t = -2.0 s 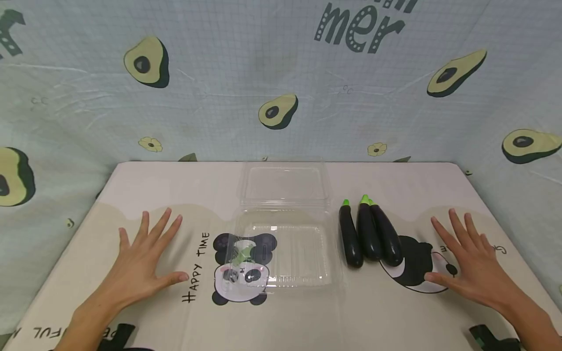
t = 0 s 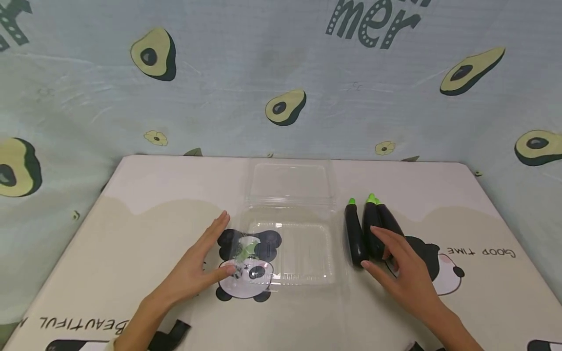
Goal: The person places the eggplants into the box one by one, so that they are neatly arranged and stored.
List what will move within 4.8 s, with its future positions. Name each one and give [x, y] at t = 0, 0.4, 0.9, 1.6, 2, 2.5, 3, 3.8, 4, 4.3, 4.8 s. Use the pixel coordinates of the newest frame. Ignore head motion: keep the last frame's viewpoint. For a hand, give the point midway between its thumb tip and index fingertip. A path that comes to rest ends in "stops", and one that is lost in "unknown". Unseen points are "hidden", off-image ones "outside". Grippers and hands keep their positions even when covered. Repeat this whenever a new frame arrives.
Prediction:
dark purple eggplant with green stem: [355, 234] [355, 234] [355, 234] [354, 234] [355, 234] [354, 234] [353, 235] [354, 230] [358, 227] [364, 222] [372, 207]
left hand: [229, 242] [225, 239] [233, 254] stops
right hand: [364, 249] [359, 250] [354, 255] [352, 255] [353, 256] [353, 254] [349, 250] [358, 244] [362, 243] [369, 238] [379, 222]

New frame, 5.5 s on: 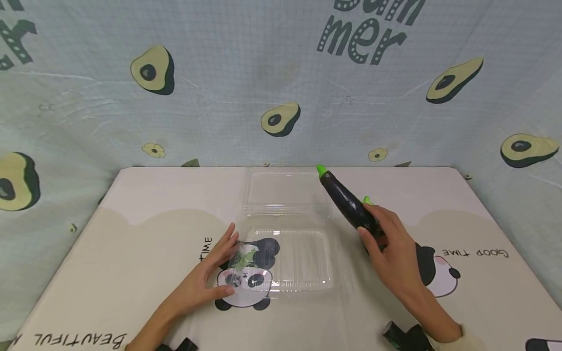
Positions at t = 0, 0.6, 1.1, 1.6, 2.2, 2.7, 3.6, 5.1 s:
dark purple eggplant with green stem: [349, 204] [324, 208] [305, 220] [292, 231] [289, 234] stops
right hand: [358, 219] [339, 222] [323, 230] [312, 236] [307, 238] [304, 239] [305, 241] [309, 237]

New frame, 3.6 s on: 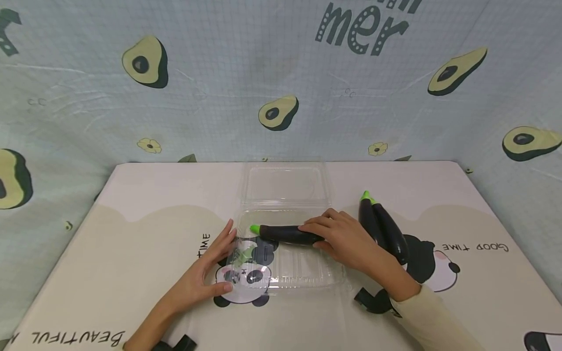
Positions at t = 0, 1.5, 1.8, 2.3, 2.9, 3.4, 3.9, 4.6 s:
right hand: [304, 237] [308, 233] [309, 233] [321, 225] [352, 218] [369, 221] [380, 228] [369, 233]

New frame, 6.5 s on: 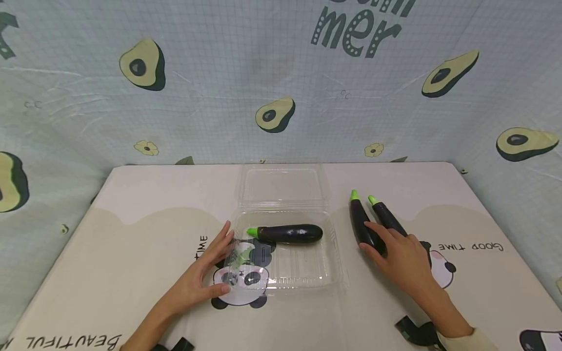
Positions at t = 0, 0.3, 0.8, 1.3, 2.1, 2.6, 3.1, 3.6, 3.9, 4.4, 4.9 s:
dark purple eggplant with green stem: [362, 224] [362, 221] [365, 216] [364, 214] [367, 207] [362, 198] [350, 195] [335, 202] [321, 207] [307, 216] [292, 230]
right hand: [361, 236] [363, 234] [365, 230] [366, 231] [371, 223] [367, 215] [357, 213] [342, 216] [332, 223] [319, 232] [307, 242]

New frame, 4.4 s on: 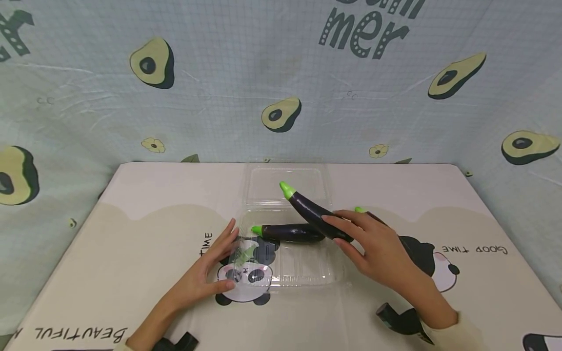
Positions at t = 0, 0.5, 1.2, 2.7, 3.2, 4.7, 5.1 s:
dark purple eggplant with green stem: [314, 214] [299, 228] [295, 236] [292, 246] stops
right hand: [325, 230] [313, 240] [306, 246] [301, 254] [301, 252] [303, 248] [304, 248]

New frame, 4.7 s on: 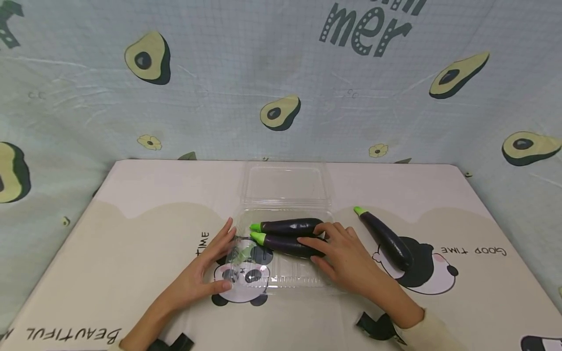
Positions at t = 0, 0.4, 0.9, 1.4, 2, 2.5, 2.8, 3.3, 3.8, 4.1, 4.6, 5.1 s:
right hand: [301, 249] [302, 248] [307, 245] [332, 238] [371, 234] [391, 239] [399, 243] [401, 248] [395, 252] stops

